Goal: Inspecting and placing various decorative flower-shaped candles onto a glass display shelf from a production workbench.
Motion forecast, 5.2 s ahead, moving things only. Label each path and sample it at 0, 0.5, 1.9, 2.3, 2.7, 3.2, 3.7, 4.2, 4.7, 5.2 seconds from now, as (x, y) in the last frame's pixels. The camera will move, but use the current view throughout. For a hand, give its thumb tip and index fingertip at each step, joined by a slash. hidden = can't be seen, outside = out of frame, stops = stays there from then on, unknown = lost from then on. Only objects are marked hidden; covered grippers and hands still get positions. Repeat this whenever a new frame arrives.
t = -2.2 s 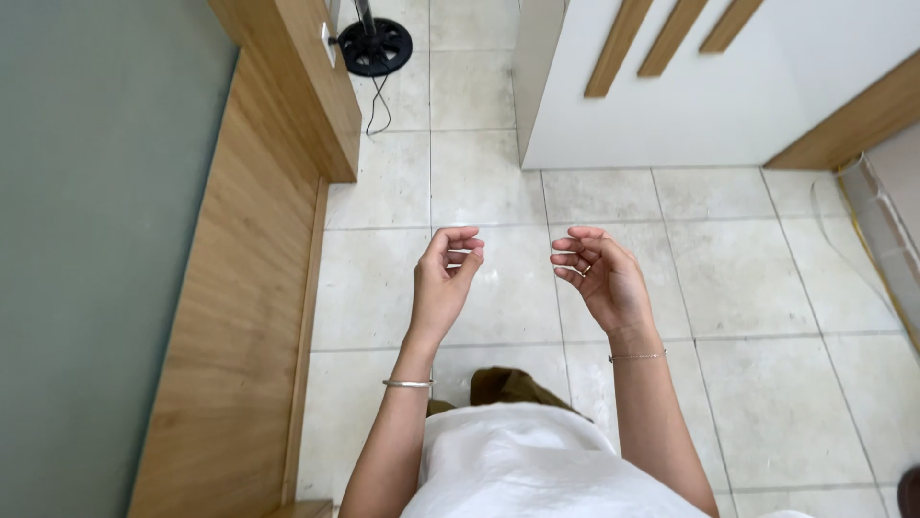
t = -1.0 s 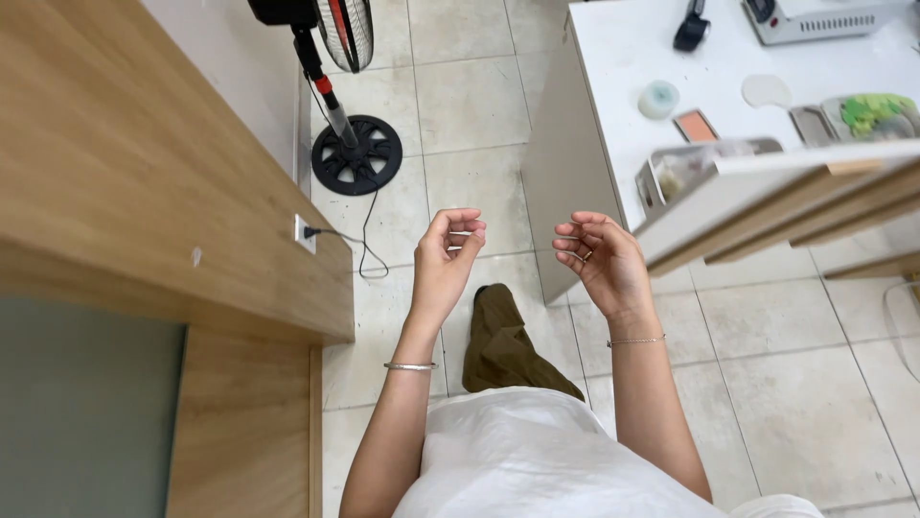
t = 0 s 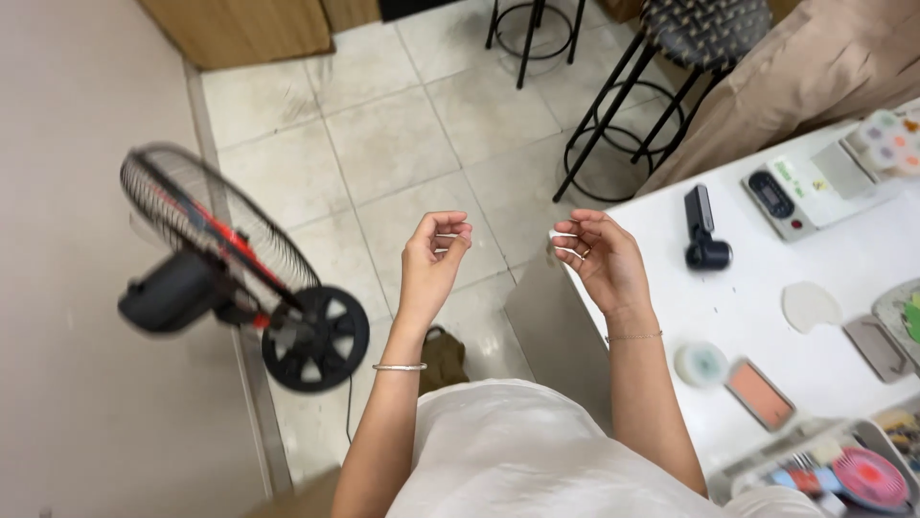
left hand: (465, 235)/(462, 217) (441, 59)/(442, 48) outside outside outside outside outside outside outside outside
right hand: (592, 222)/(578, 217) (558, 66)/(547, 64) outside outside outside outside outside outside outside outside

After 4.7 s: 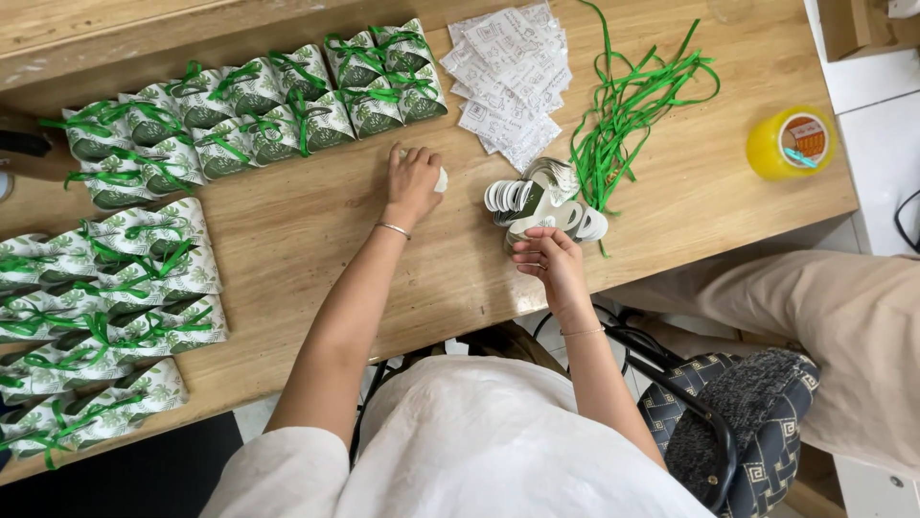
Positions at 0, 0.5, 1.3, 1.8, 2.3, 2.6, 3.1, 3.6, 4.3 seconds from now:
white flower-shaped candle with yellow center: (438, 180) (455, 193) (303, 419) outside outside outside outside outside outside
left hand: (437, 193)/(436, 162) (476, 207)/(444, 159) (363, 428)/(233, 451) outside outside outside outside outside outside
right hand: (537, 240)/(529, 234) (509, 202)/(485, 185) (345, 354)/(301, 379) outside outside outside outside outside outside

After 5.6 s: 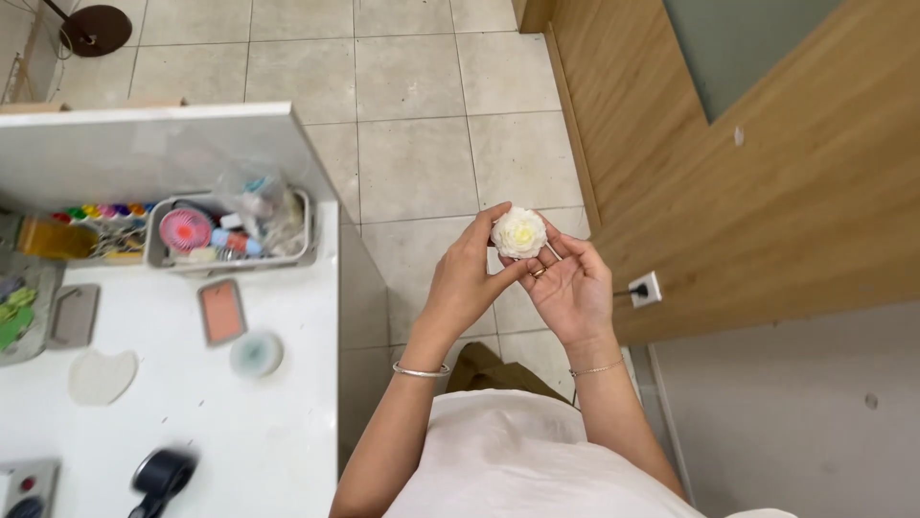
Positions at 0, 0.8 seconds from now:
white flower-shaped candle with yellow center: (519, 233) outside
left hand: (533, 268)/(506, 209) outside
right hand: (568, 235)/(530, 216) outside

